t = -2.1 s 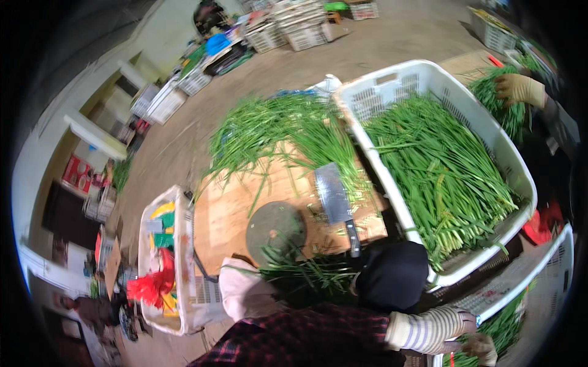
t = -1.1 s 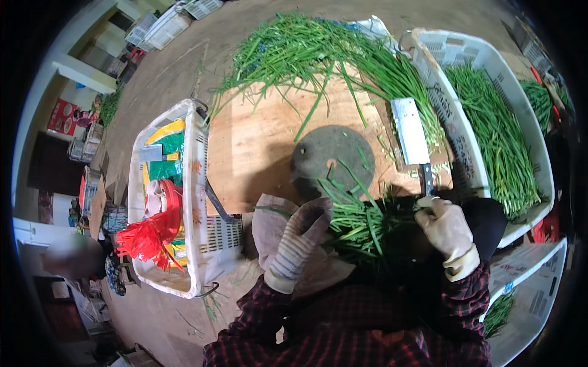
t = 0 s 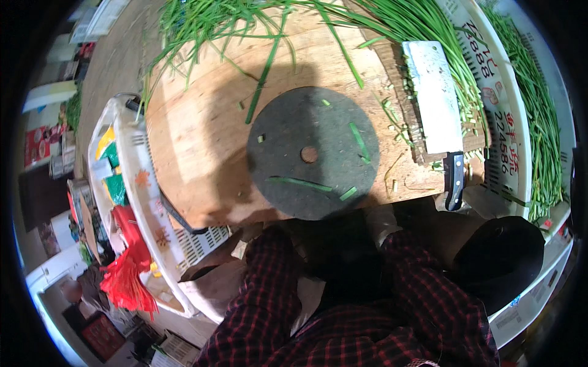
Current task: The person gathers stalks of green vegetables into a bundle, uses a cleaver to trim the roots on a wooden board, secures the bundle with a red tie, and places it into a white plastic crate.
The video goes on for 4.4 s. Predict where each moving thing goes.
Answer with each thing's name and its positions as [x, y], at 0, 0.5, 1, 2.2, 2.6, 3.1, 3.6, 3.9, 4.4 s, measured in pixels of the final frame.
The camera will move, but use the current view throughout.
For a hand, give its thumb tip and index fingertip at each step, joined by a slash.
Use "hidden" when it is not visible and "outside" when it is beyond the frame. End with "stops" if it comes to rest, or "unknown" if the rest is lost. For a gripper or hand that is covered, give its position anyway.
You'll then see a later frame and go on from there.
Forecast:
clump of loose leaf scraps: hidden hidden hidden [336, 231] [270, 240] hidden hidden hidden hidden
left hand: [298, 198]/[284, 192] [338, 216]/[326, 206] [340, 220]/[333, 213] [320, 228]/[313, 222] [300, 257]/[294, 247] unknown
right hand: [369, 212]/[367, 200] [344, 215]/[341, 207] [329, 221]/[324, 217] [334, 230]/[328, 221] [302, 286]/[285, 259] unknown

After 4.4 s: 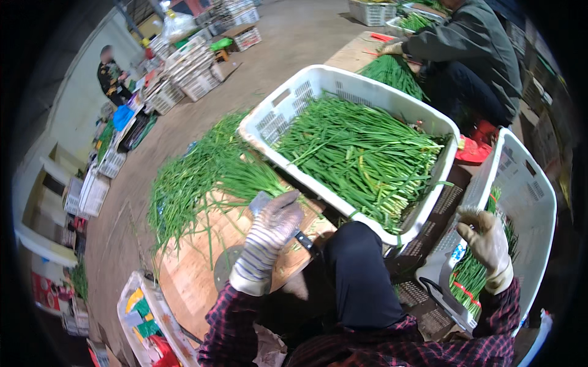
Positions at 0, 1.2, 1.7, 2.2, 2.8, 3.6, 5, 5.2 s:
bunch of long green chives: hidden [377, 139] [371, 138] [370, 127] [365, 131] [391, 127] [228, 274] [230, 267]
left hand: [298, 213]/[295, 197] [411, 189]/[405, 179] [409, 184]/[403, 178] [380, 191]/[388, 168] [371, 141]/[379, 146] [415, 145]/[429, 151] [253, 297]/[260, 290] [259, 300]/[268, 290]
right hand: [459, 232]/[461, 215] [420, 181]/[422, 138] [415, 168]/[419, 143] [417, 147]/[421, 144] [401, 106]/[406, 101] [444, 157]/[426, 147] [270, 298]/[263, 291] [268, 301]/[269, 288]

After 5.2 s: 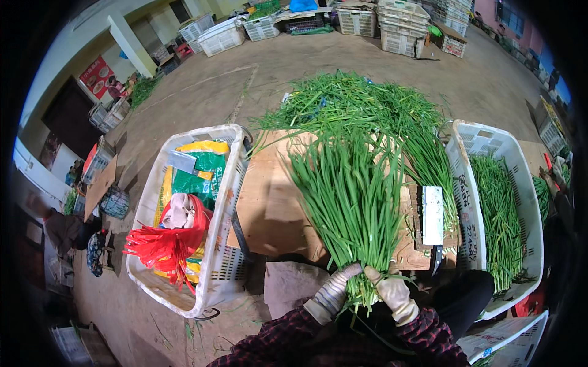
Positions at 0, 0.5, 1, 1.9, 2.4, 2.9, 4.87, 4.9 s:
bunch of long green chives: [354, 213] [347, 224] [351, 244] [356, 240] [400, 157] [358, 186] [317, 173] [313, 175]
left hand: [358, 266]/[364, 262] [350, 271]/[356, 269] [362, 301]/[361, 290] [362, 252]/[354, 236] [403, 256]/[401, 202] [363, 207]/[373, 191] [323, 133]/[329, 128] [323, 131]/[327, 127]
right hand: [365, 273]/[369, 261] [358, 277]/[362, 263] [354, 259]/[365, 253] [359, 241]/[355, 229] [405, 245]/[414, 198] [371, 204]/[372, 175] [376, 230]/[391, 215] [378, 222]/[388, 213]

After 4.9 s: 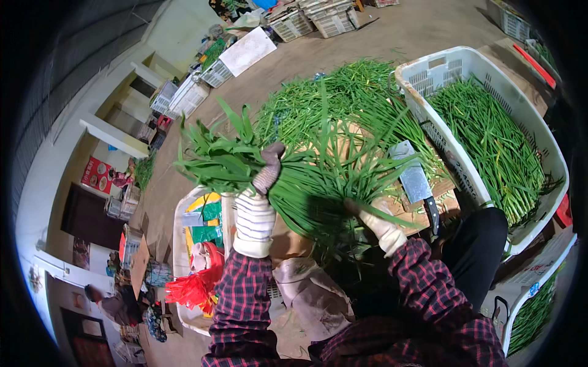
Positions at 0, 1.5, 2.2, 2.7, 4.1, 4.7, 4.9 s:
bunch of long green chives: [289, 185] [246, 252] [227, 268] [210, 274] [232, 291] [213, 264] [240, 241]
handful of stray chive leaves: [356, 172] [352, 188] [338, 199] [329, 160] hidden hidden hidden
left hand: [267, 150]/[274, 144] [173, 220]/[196, 230] [132, 241]/[155, 244] [124, 269]/[141, 269] [145, 256]/[164, 265] [130, 220]/[141, 222] [154, 180]/[165, 185]
right hand: [349, 203]/[366, 189] [364, 227]/[373, 221] [337, 237]/[335, 219] [342, 153]/[343, 115] [358, 249]/[355, 253] [309, 98]/[323, 75] [309, 182]/[312, 152]

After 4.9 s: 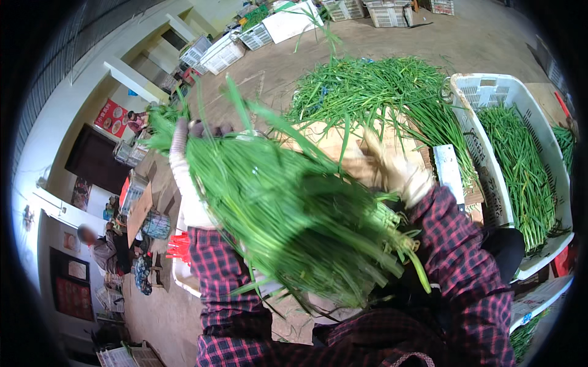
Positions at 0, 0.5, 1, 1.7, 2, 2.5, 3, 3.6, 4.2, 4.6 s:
bunch of long green chives: [276, 206] [288, 152] [270, 142] [263, 123] [274, 105] [287, 114] [314, 130] [221, 158] [228, 164] [248, 152]
left hand: [188, 119]/[200, 128] [212, 105]/[226, 108] [193, 93]/[207, 95] [183, 53]/[193, 57] [184, 42]/[206, 38] [199, 40]/[224, 43] [205, 33]/[216, 47] [135, 124]/[151, 126] [138, 126]/[150, 131] [144, 103]/[159, 105]
right hand: [357, 158]/[360, 129] [375, 221]/[360, 213] [406, 240]/[397, 216] [436, 247]/[420, 233] [411, 228]/[396, 230] [397, 261]/[391, 265] [374, 231]/[367, 223] [382, 98]/[374, 70] [387, 267]/[386, 269] [369, 173]/[353, 160]

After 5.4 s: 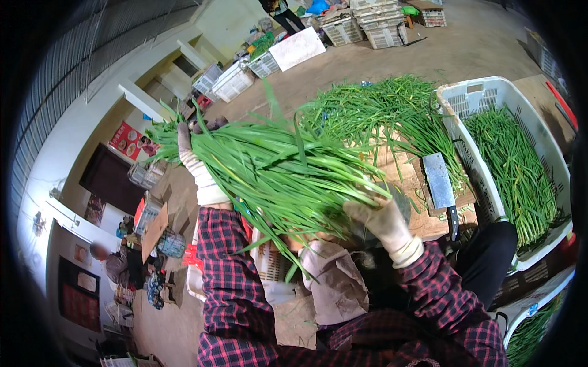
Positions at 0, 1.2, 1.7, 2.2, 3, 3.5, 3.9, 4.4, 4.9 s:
bunch of long green chives: [266, 170] [269, 192] [263, 203] [245, 208] [246, 214] [254, 213] [266, 206] [280, 191] [293, 172]
left hand: [181, 125]/[198, 128] [158, 141]/[170, 148] [157, 158]/[169, 159] [145, 170]/[155, 170] [153, 173]/[162, 170] [157, 168]/[165, 166] [174, 137]/[183, 143] [208, 120]/[216, 130] [216, 102]/[226, 107]
right hand: [348, 213]/[345, 192] [381, 226]/[368, 198] [359, 242]/[359, 224] [403, 287]/[407, 285] [395, 284]/[405, 246] [377, 251]/[375, 255] [350, 213]/[333, 203] [403, 277]/[399, 282] [385, 196]/[377, 173]

